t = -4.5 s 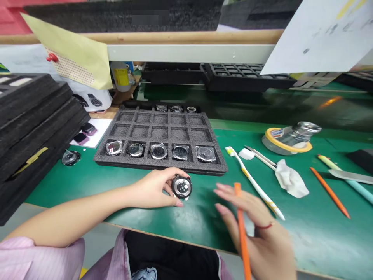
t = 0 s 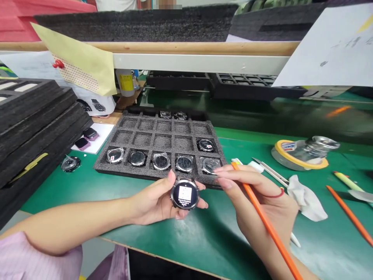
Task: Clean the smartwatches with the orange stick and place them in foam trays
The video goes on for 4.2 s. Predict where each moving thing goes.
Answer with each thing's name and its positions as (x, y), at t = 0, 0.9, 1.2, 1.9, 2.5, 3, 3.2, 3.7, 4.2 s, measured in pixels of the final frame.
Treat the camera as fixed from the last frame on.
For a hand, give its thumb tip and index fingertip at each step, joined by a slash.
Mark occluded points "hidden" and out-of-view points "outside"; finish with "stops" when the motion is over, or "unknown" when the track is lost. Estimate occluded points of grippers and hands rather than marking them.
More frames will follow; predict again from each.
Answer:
round black smartwatch: (185, 194) (187, 197) (188, 197) (183, 201) (188, 201) (184, 202) (184, 201) (186, 212) (187, 215)
long orange stick: (267, 222) (263, 224) (255, 225) (207, 231) (217, 234) (217, 234) (216, 233) outside hidden
clear plastic film: (209, 170) (203, 182) (202, 181) hidden hidden hidden hidden hidden hidden
left hand: (176, 169)/(202, 188) (180, 171)/(206, 191) (179, 173)/(204, 193) (188, 182)/(193, 202) (190, 181)/(191, 197) (189, 198)/(173, 191) (189, 204)/(172, 189) (198, 219)/(179, 205) (195, 229)/(188, 211)
right hand: (216, 176)/(218, 176) (214, 182)/(211, 178) (211, 188)/(209, 182) (176, 216)/(177, 181) (178, 219)/(183, 181) (180, 219)/(184, 183) (182, 216)/(184, 185) (333, 145)/(298, 143) unknown

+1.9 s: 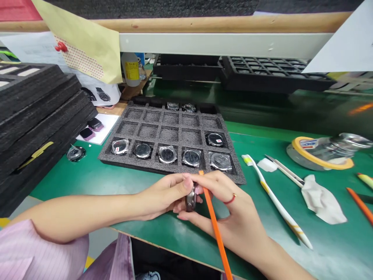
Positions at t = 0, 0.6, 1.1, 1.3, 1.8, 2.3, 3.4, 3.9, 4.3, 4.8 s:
round black smartwatch: (191, 196) (196, 196) (192, 196) (192, 196) (192, 206) stops
long orange stick: (216, 228) (229, 232) (229, 232) (227, 231) outside hidden (255, 214) (261, 262) outside outside
left hand: (198, 176)/(200, 197) (201, 175)/(198, 191) (199, 194)/(179, 184) (199, 200)/(178, 183) (205, 214)/(185, 199) (200, 223)/(194, 205) (201, 220)/(194, 206) stops
right hand: (182, 210)/(185, 174) (184, 214)/(192, 175) (187, 213)/(194, 177) (189, 210)/(193, 179) outside/(329, 139) unknown

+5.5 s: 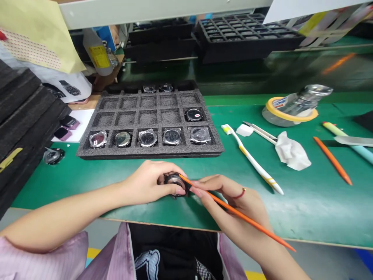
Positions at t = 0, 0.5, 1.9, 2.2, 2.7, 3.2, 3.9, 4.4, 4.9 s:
long orange stick: (237, 213) (235, 222) (241, 218) (227, 234) (224, 245) (240, 219) (233, 231) (267, 237) (236, 236)
left hand: (184, 191)/(187, 180) (185, 190)/(187, 181) (184, 190)/(180, 182) (186, 189)/(181, 183) (186, 187)/(181, 180) (183, 185)/(182, 175) (183, 181)/(178, 175) (183, 185)/(185, 179) (183, 183)/(182, 177)
right hand: (196, 189)/(197, 194) (199, 195)/(198, 199) (198, 191)/(199, 196) (203, 205)/(201, 210) (199, 213)/(197, 221) (200, 192)/(198, 195) (198, 195)/(197, 199) (214, 197)/(214, 199) (201, 197)/(200, 201)

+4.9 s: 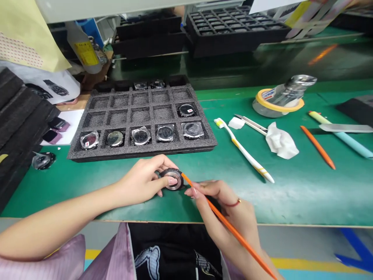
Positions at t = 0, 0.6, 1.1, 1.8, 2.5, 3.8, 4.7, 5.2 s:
long orange stick: (230, 227) (227, 242) (253, 235) (245, 221) (222, 206) (321, 80) (188, 179) (200, 190)
small white wipe: (236, 123) (236, 123) (236, 123) (236, 123) (236, 123) (295, 81) (167, 168) (177, 174)
left hand: (177, 179)/(176, 174) (178, 178)/(176, 172) (177, 178)/(174, 170) (175, 172)/(170, 167) (173, 172)/(171, 169) (171, 191)/(176, 168) (175, 190)/(170, 173) (177, 192)/(173, 172)
right hand: (196, 192)/(195, 196) (194, 199)/(191, 207) (206, 205)/(206, 216) (204, 191)/(203, 194) (189, 182)/(188, 185) (298, 78)/(303, 81) (174, 166)/(174, 173) (181, 171)/(179, 178)

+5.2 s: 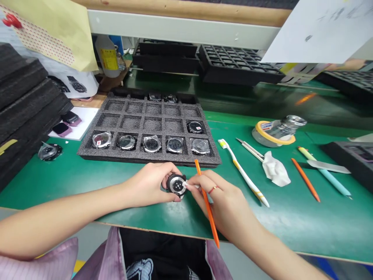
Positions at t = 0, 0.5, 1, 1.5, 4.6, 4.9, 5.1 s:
round black smartwatch: (177, 184) (177, 185) (177, 186) (178, 185) (173, 125) stops
round black smartwatch: (171, 99) (171, 99) (171, 99) (171, 99) (191, 173) (184, 173) (181, 171)
long orange stick: (207, 204) (236, 218) (262, 199) (274, 234) (256, 203) (231, 184) (249, 195)
small white wipe: (186, 185) (205, 189) (231, 174) (236, 170) stops
clear plastic film: hidden hidden hidden hidden (191, 173) (184, 173) (182, 176)
left hand: (182, 202)/(180, 182) (180, 209)/(181, 181) (180, 207)/(179, 181) (182, 208)/(179, 180) (190, 148)/(207, 169) (181, 153)/(191, 172) (176, 150)/(190, 168)
right hand: (190, 183)/(187, 189) (205, 191)/(207, 192) (229, 173)/(234, 174) (258, 196)/(234, 212) (229, 181)/(213, 181) (187, 164)/(184, 160) (192, 169)/(194, 170)

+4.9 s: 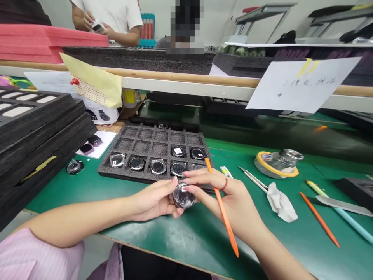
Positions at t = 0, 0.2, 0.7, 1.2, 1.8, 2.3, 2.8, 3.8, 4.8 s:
round black smartwatch: (184, 194) (182, 193) (182, 191) (178, 195) (177, 190) (176, 190) (176, 190) (178, 200) (182, 197)
long orange stick: (222, 208) (232, 217) (243, 192) (238, 191) (235, 192) (234, 194) (232, 195) (194, 212) (202, 209)
clear plastic film: (184, 194) (182, 196) (206, 173) (200, 173) (198, 173) (198, 170) (196, 180) hidden hidden
left hand: (182, 177)/(191, 195) (178, 174)/(189, 191) (178, 169)/(201, 186) (191, 211)/(187, 195) (178, 171)/(193, 183) (176, 169)/(194, 186) (176, 169)/(195, 189) (182, 182)/(176, 195) (181, 184)/(179, 187)
right hand: (187, 187)/(184, 183) (190, 191)/(192, 192) (208, 169)/(212, 164) (205, 170)/(210, 170) (202, 170)/(206, 171) (204, 171)/(207, 173) (201, 174)/(210, 178) (167, 214)/(172, 184) (173, 210)/(181, 182)

